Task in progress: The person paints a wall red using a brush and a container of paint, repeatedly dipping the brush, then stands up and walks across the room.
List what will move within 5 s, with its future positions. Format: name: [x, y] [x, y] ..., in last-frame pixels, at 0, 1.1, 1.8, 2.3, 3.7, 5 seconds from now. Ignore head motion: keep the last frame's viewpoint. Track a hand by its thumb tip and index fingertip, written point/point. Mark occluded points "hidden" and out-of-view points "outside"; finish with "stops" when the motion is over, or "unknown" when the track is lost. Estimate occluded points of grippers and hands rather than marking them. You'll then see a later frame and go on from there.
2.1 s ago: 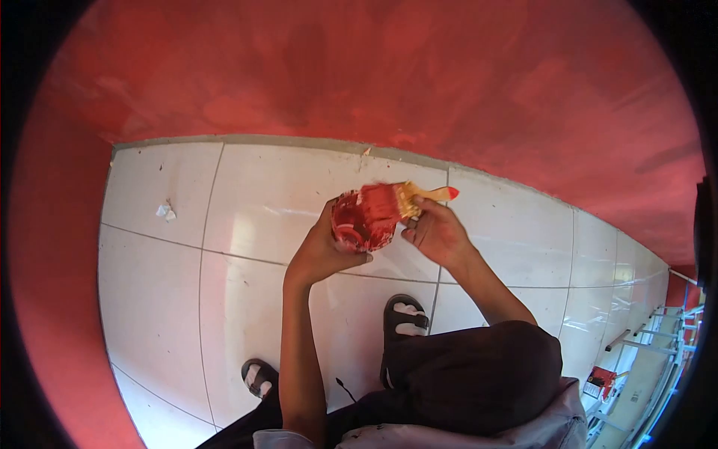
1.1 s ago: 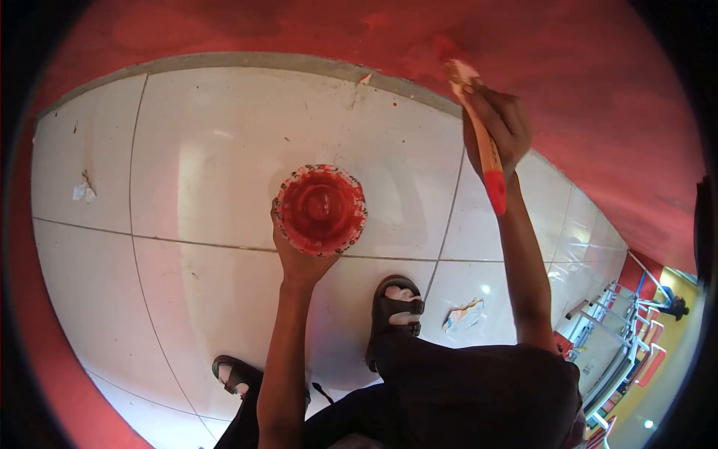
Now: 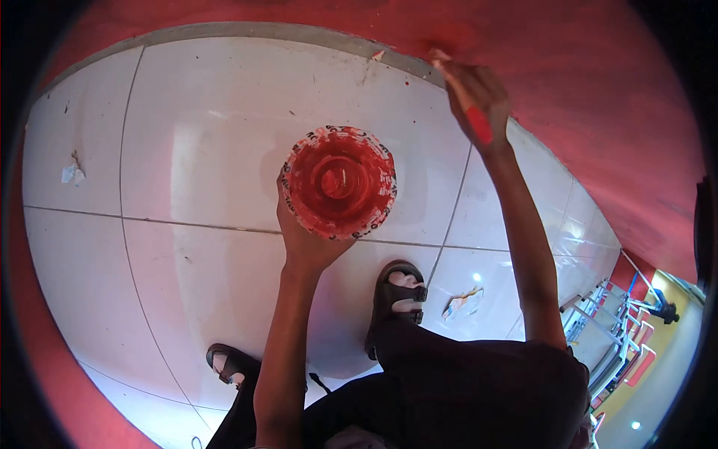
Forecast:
plastic cup of red paint: [339, 182] [349, 176] [302, 186] [379, 180] [429, 203] [426, 199]
wooden paintbrush with red tip: [460, 92] [405, 58] [467, 83] [459, 97] [503, 109] [477, 120]
left hand: [375, 214]/[318, 153] [372, 206]/[317, 145] [344, 209]/[283, 157] [414, 214]/[356, 145] [450, 236]/[420, 171] [449, 237]/[421, 169]
right hand: [450, 76]/[442, 64] [389, 36]/[373, 19] [431, 70]/[426, 41] [463, 93]/[452, 76] [498, 107]/[499, 89] [484, 125]/[472, 114]

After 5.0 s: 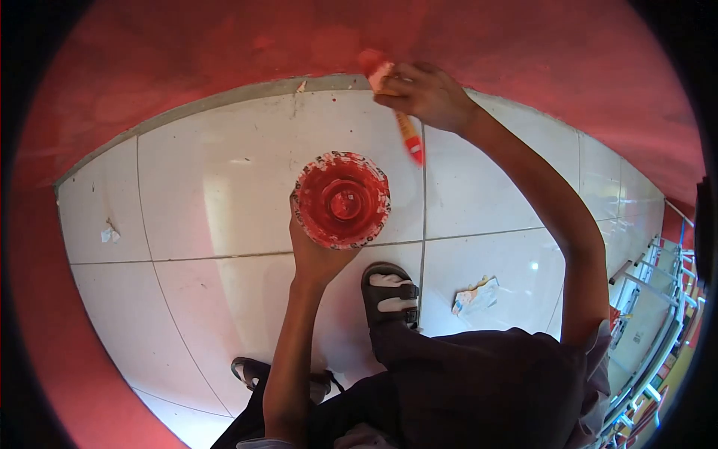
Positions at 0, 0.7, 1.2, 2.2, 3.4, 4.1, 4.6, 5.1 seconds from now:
wooden paintbrush with red tip: [395, 107] [438, 89] [405, 105] [419, 92] [437, 82] [427, 117] [422, 85] [409, 122]
left hand: [381, 230]/[330, 175] [376, 229]/[332, 181] [377, 222]/[343, 177] [384, 225]/[342, 177] [382, 221]/[345, 177] [374, 219]/[346, 182] [382, 224]/[338, 177] [380, 223]/[336, 176]
right hand: [406, 108]/[387, 103] [422, 81]/[416, 60] [403, 101]/[384, 86] [406, 90]/[398, 69] [413, 80]/[405, 62] [420, 104]/[416, 89] [414, 76]/[406, 62] [407, 116]/[394, 97]

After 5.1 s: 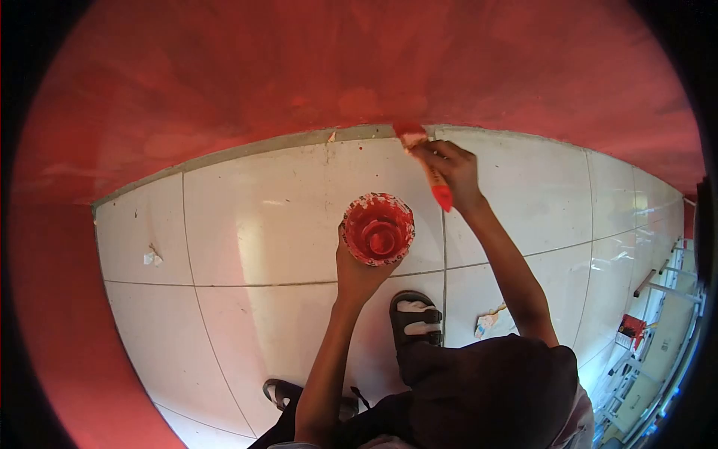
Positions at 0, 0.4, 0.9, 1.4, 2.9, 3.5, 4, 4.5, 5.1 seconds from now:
plastic cup of red paint: [378, 229] [373, 229] [368, 228] [340, 229] [330, 244] [351, 264] [347, 249] [315, 232] [323, 230]
wooden paintbrush with red tip: [425, 164] [398, 165] [378, 148] [373, 129] [339, 286] [372, 299] [364, 244] [377, 206] [382, 203]
left hand: [405, 250]/[367, 213] [401, 251]/[365, 214] [391, 249]/[357, 214] [367, 246]/[333, 216] [358, 251]/[296, 229] [376, 292]/[336, 228] [357, 261]/[317, 229] [346, 239]/[282, 218] [355, 238]/[292, 211]
right hand: [424, 158]/[411, 143] [402, 159]/[385, 149] [383, 148]/[366, 138] [363, 120]/[348, 101] [346, 289]/[314, 277] [361, 296]/[339, 298] [344, 277]/[327, 263] [382, 208]/[374, 188] [391, 204]/[382, 194]

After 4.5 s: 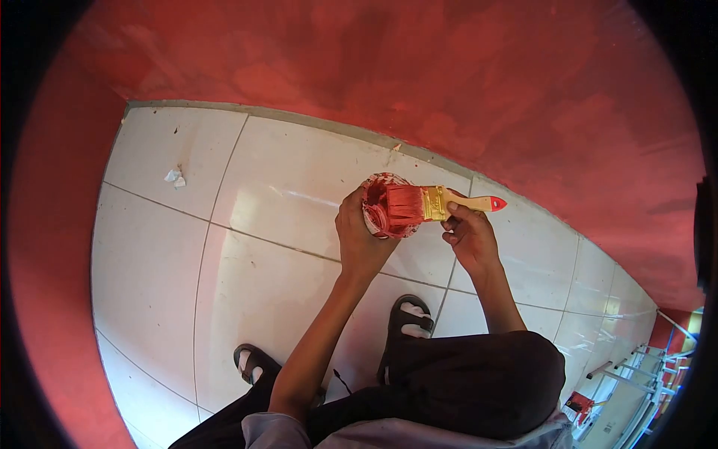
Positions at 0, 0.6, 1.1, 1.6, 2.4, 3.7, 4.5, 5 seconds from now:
plastic cup of red paint: [387, 205] [396, 206] [432, 225] [472, 198] [503, 185] [496, 189] [496, 193] [486, 182]
wooden paintbrush with red tip: [444, 203] [450, 202] [480, 229] [524, 224] [527, 234] [543, 204] [520, 210] [519, 205]
left hand: [407, 221]/[367, 183] [417, 222]/[379, 181] [450, 247]/[422, 199] [484, 225]/[471, 175] [499, 210]/[507, 169] [499, 218]/[500, 185] [498, 221]/[501, 186] [490, 208]/[490, 175]
right hand: [451, 204]/[443, 191] [457, 205]/[450, 196] [486, 232]/[482, 216] [528, 226]/[529, 212] [532, 231]/[532, 229] [546, 200]/[547, 197] [524, 206]/[525, 206] [524, 202]/[525, 200]

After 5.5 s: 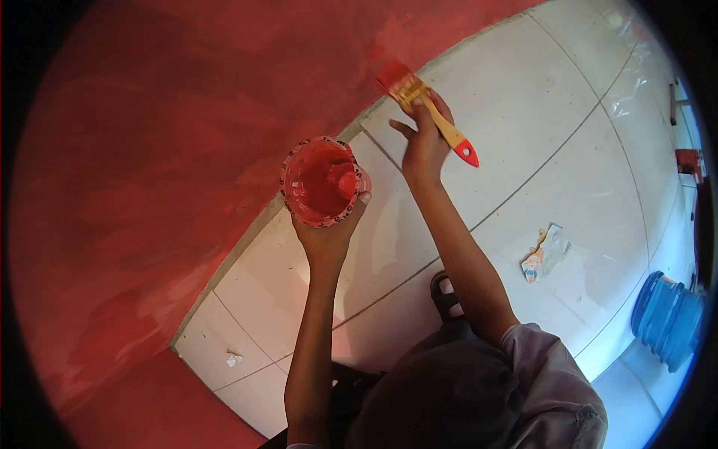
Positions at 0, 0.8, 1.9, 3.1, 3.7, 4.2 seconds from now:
wooden paintbrush with red tip: [426, 109] [416, 122] [412, 125] [452, 46] [463, 31] [441, 73]
left hand: [365, 194]/[317, 163] [353, 193]/[307, 167] [350, 189]/[304, 165] unknown
right hand: [417, 100]/[426, 88] [408, 111]/[415, 101] [404, 118]/[411, 109] [442, 31]/[446, 25] [456, 16]/[463, 9] [437, 60]/[435, 55]

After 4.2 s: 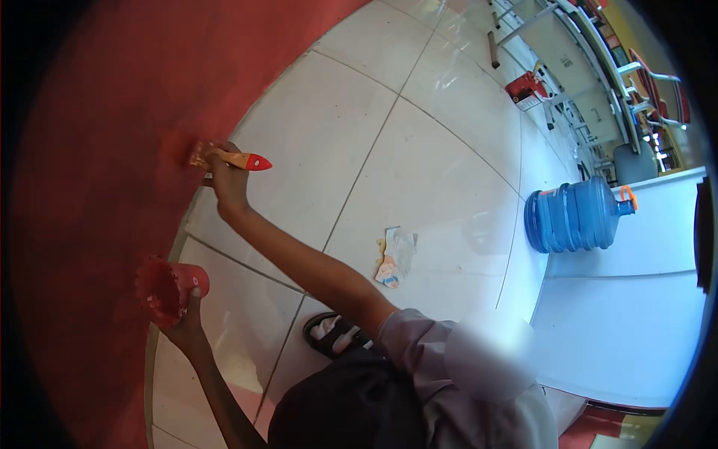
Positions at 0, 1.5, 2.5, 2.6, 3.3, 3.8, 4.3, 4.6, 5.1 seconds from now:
plastic cup of red paint: [172, 288] [162, 334] [161, 334] [155, 337] [195, 304] [211, 310] [199, 311] [201, 306] [205, 308]
wooden paintbrush with red tip: [222, 157] [197, 240] [168, 275] [167, 278] [210, 252] [228, 316] [207, 320] [200, 315] [206, 320]
left hand: [193, 284]/[145, 276] [181, 318]/[156, 320] [179, 321]/[154, 323] [175, 323]/[148, 325] [215, 299]/[172, 298] [242, 316]/[186, 289] [217, 303]/[165, 300] [223, 304]/[165, 298] [230, 309]/[176, 294]
right hand: [214, 148]/[214, 142] [186, 240]/[190, 234] [155, 275]/[160, 269] [158, 283]/[162, 273] [209, 262]/[204, 236] [229, 316]/[216, 323] [204, 320]/[185, 316] [201, 318]/[188, 314] [210, 317]/[193, 317]

